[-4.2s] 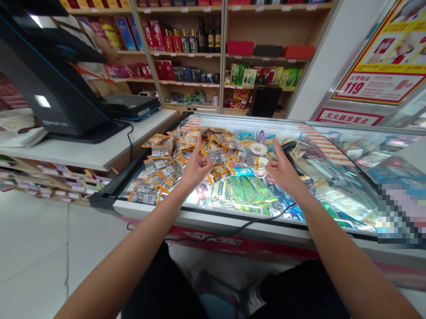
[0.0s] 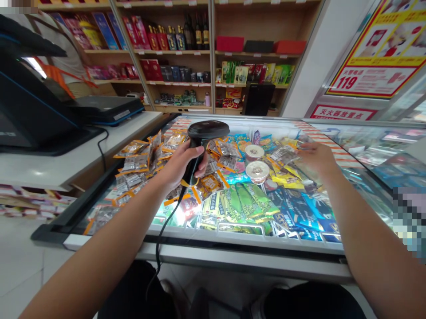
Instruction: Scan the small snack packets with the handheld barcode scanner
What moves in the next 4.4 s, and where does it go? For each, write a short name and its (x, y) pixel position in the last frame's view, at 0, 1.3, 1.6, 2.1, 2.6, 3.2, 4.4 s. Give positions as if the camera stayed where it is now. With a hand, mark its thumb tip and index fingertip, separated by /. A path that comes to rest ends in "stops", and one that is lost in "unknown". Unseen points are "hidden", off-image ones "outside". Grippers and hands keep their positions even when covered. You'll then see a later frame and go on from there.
black handheld barcode scanner: (202, 142) (208, 149) (221, 158) (216, 153) (200, 147) (216, 161) (184, 141)
orange-edged clear snack packet: hidden hidden hidden (230, 163) (230, 163) (253, 161) hidden
left hand: (206, 149)/(201, 152) (217, 161)/(213, 162) (225, 167)/(220, 178) (223, 166)/(219, 170) (212, 151)/(207, 155) (223, 171)/(215, 174) (198, 143)/(193, 150)
right hand: (295, 152)/(298, 149) (258, 152)/(260, 155) (251, 155)/(254, 153) (256, 151)/(260, 148) (270, 149)/(276, 133) (253, 153)/(256, 145) (238, 174)/(235, 169)

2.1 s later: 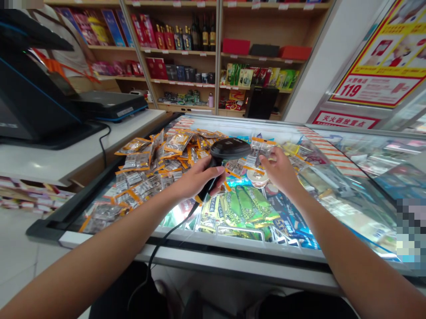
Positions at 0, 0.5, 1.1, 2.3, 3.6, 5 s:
black handheld barcode scanner: (222, 157) (207, 149) (223, 163) (194, 141) (220, 171) (195, 141)
orange-edged clear snack packet: (234, 167) (234, 167) (257, 165) hidden hidden hidden
orange-edged clear snack packet: hidden hidden hidden (210, 189) (264, 157) hidden
left hand: (226, 169)/(222, 173) (216, 154)/(211, 157) (226, 174)/(218, 176) (202, 145)/(197, 152) (220, 179)/(211, 193) (199, 145)/(197, 155)
right hand: (260, 155)/(263, 152) (273, 153)/(280, 138) (256, 156)/(259, 148) (240, 178)/(237, 173) (265, 155)/(249, 152) (257, 146)/(255, 145)

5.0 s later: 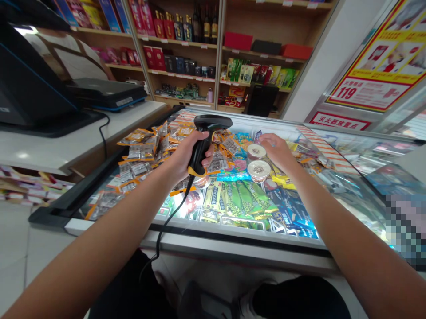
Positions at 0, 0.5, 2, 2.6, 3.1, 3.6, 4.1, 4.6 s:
black handheld barcode scanner: (206, 132) (213, 139) (201, 128) (207, 131) (223, 146) (201, 127) (202, 130) (204, 132)
orange-edged clear snack packet: (228, 144) (238, 148) hidden hidden hidden hidden hidden hidden
orange-edged clear snack packet: hidden hidden (217, 163) (251, 146) (259, 142) (288, 155) (281, 158) hidden
left hand: (210, 135)/(207, 146) (216, 141)/(211, 157) (208, 131)/(205, 138) (213, 136)/(209, 144) (226, 153)/(220, 161) (208, 130)/(203, 140) (210, 133)/(205, 141) (211, 136)/(205, 146)
right hand: (261, 141)/(259, 140) (234, 152)/(238, 144) (261, 148)/(263, 135) (247, 146)/(249, 145) (247, 148)/(255, 149) (280, 156)/(296, 144) (222, 167)/(220, 158) (241, 165)/(252, 158)

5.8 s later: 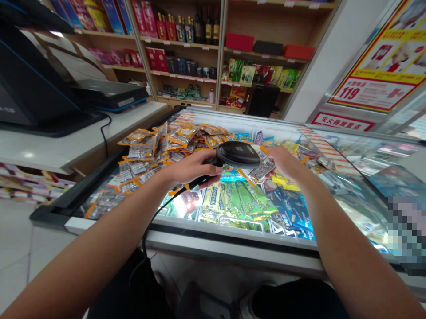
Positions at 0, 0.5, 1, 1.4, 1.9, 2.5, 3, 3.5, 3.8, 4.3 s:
black handheld barcode scanner: (228, 159) (219, 142) (200, 132) (204, 135) (218, 144) (201, 130) (191, 126) (197, 128) (220, 145) (211, 135)
orange-edged clear snack packet: (262, 167) (279, 138) hidden hidden hidden hidden hidden hidden hidden hidden
orange-edged clear snack packet: hidden (232, 158) (232, 158) (247, 149) hidden hidden hidden hidden hidden hidden
orange-edged clear snack packet: hidden hidden hidden hidden hidden hidden (211, 162) (236, 153) (253, 151) (275, 136)
left hand: (225, 173)/(219, 177) (221, 153)/(215, 155) (206, 134)/(202, 141) (211, 138)/(206, 144) (223, 153)/(217, 155) (209, 134)/(206, 139) (199, 126)/(196, 134) (205, 132)/(202, 138) (222, 155)/(215, 157) (214, 143)/(209, 148)
right hand: (266, 152)/(269, 164) (290, 138)/(281, 141) (246, 161)/(238, 146) (251, 151)/(247, 155) unknown

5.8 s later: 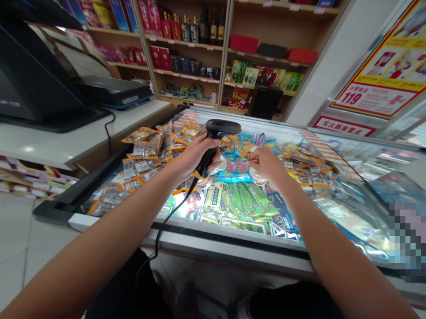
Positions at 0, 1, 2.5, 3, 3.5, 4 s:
black handheld barcode scanner: (217, 136) (225, 142) (224, 144) (228, 147) (209, 133) (202, 129)
orange-edged clear snack packet: (249, 154) (264, 144) hidden hidden hidden hidden
left hand: (222, 142)/(215, 147) (227, 150)/(221, 160) (228, 152)/(220, 155) (230, 156)/(223, 159) (216, 137)/(211, 143) (210, 132)/(206, 136)
right hand: (248, 162)/(250, 158) (270, 138)/(263, 135) (257, 147)/(254, 152) (265, 145)/(261, 151) (287, 152)/(289, 148) unknown

